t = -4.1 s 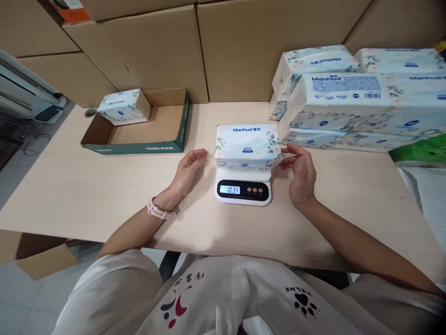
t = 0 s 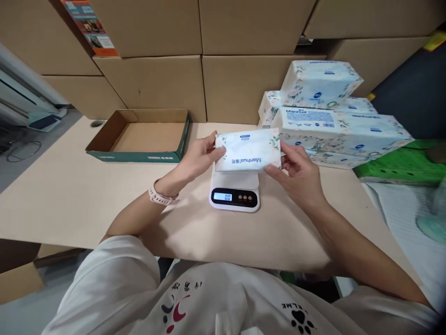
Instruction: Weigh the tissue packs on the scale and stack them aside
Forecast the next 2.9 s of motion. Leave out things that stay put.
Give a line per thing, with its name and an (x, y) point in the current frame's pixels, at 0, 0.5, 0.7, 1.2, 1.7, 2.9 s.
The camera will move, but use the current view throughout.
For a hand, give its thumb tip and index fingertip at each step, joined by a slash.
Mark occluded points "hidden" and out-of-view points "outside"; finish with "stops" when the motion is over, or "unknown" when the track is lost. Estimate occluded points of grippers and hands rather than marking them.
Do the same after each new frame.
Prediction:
white floral Manhua tissue pack: (247, 151) (240, 160) stops
left hand: (231, 148)/(228, 148) (219, 148)/(218, 148) (202, 154)/(203, 151) (201, 160)/(202, 158) (201, 162)/(202, 159) (202, 164)/(202, 160)
right hand: (263, 165)/(272, 139) (265, 163)/(266, 153) (284, 163)/(276, 161) (281, 164)/(269, 167) (280, 165)/(268, 168) (283, 163)/(272, 176)

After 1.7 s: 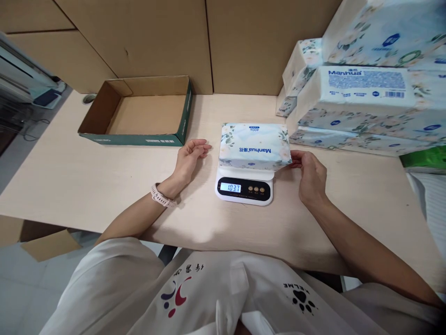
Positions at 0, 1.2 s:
right hand: (303, 152)/(286, 154) (309, 150)/(291, 165)

